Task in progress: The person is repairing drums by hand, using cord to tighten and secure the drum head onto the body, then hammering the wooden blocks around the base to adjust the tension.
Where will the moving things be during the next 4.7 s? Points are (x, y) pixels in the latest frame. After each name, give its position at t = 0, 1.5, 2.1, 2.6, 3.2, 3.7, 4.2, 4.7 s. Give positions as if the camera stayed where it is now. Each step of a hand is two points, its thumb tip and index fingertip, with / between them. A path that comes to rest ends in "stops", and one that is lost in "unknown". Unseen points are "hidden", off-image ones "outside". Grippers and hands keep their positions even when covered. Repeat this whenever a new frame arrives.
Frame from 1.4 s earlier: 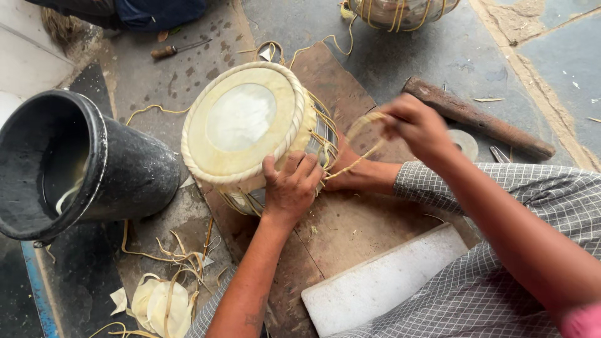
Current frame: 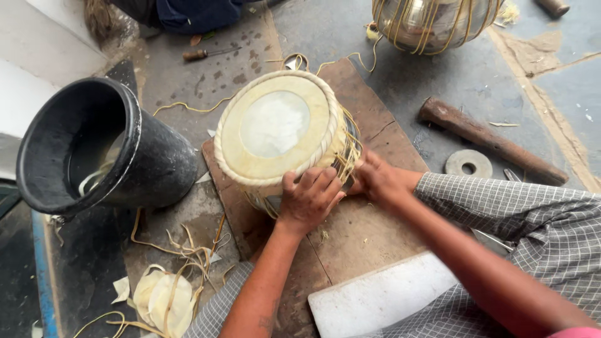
small metal drum with cream hide head and braided rim: (284, 141) (274, 137) (277, 140) (279, 141) (277, 142) (270, 141) (273, 146) (267, 155)
yellow drum lacing cord: (349, 161) (343, 138) (354, 144) (355, 165) (353, 148) (336, 120) (323, 134) (321, 161)
left hand: (341, 194)/(337, 183) (345, 151)/(341, 145) (349, 158)/(346, 142) (341, 158)/(342, 148) (331, 152)/(338, 141) (322, 119)/(321, 113) (307, 122)/(306, 117) (302, 137)/(300, 115)
right hand: (356, 162)/(356, 168) (351, 148)/(347, 139) (362, 156)/(369, 151) (363, 178)/(367, 175) (330, 234)/(326, 232) (337, 221)/(332, 221) (384, 214)/(378, 207) (403, 186)/(417, 179)

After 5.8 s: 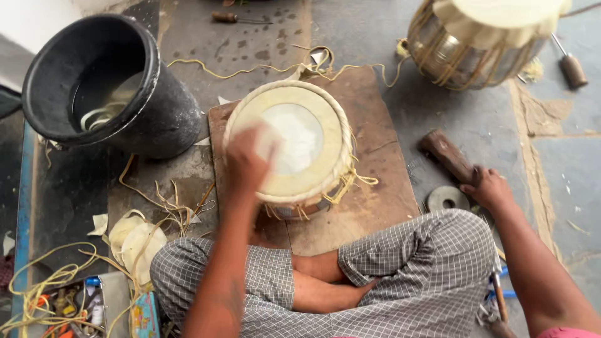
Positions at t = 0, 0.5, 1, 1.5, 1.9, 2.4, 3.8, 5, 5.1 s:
small metal drum with cream hide head and braided rim: (289, 147) (291, 155) (296, 155) (298, 156) (300, 159) (310, 156) (294, 156) (304, 161) (306, 171)
thick dark wooden club: (467, 173) (492, 157) (420, 165) (398, 159) (446, 66) (401, 161) (421, 161) (377, 162) (391, 168)
yellow drum lacing cord: (356, 177) (365, 137) (357, 116) (354, 118) (359, 121) (377, 180) hidden (228, 145) (232, 152)
left hand: (279, 149)/(269, 134) (238, 139)/(228, 124) (241, 141)/(239, 123) (244, 144)/(242, 125) (245, 145)/(243, 127) (251, 111)/(247, 100) (246, 159)/(227, 144) (250, 151)/(250, 140) (251, 151)/(250, 140)
right hand: (462, 188)/(478, 168) (480, 168)/(486, 159) (389, 159)/(413, 106) (383, 145)/(399, 89) (405, 114)/(432, 52) (394, 167)/(416, 117) (415, 167)/(432, 122) (386, 168)/(403, 117) (386, 173)/(398, 114)

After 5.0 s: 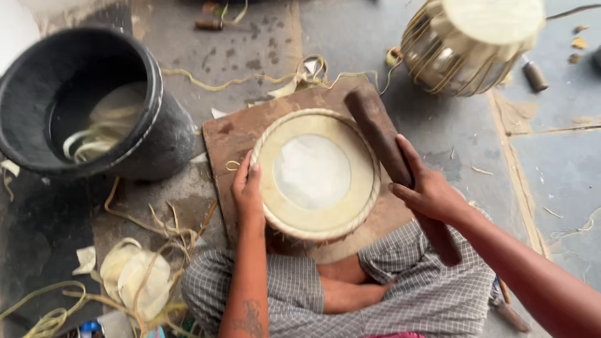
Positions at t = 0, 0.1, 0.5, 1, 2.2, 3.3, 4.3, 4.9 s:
small metal drum with cream hide head and braided rim: (315, 176) (317, 185) (315, 175) (308, 173) (317, 180) (302, 179) (301, 188) (308, 181)
thick dark wooden club: (404, 176) (422, 181) (400, 170) (443, 128) (401, 126) (506, 242) stops
yellow drum lacing cord: (233, 166) (238, 173) (231, 162) (246, 131) (255, 134) (223, 189) (219, 195) (226, 189)
left hand: (259, 171)/(255, 159) (260, 171)/(254, 158) (256, 164)/(253, 151) (255, 190)/(232, 179) (267, 203)/(248, 188) (335, 170)/(309, 142) (290, 142)/(287, 136) (170, 216)/(162, 188)
right hand: (406, 178)/(419, 129) (408, 183)/(417, 127) (392, 188)/(399, 138) (429, 158)/(457, 98) (404, 156)/(408, 101) (348, 180)/(361, 151) (351, 185)/(363, 156) (358, 185)/(367, 156)

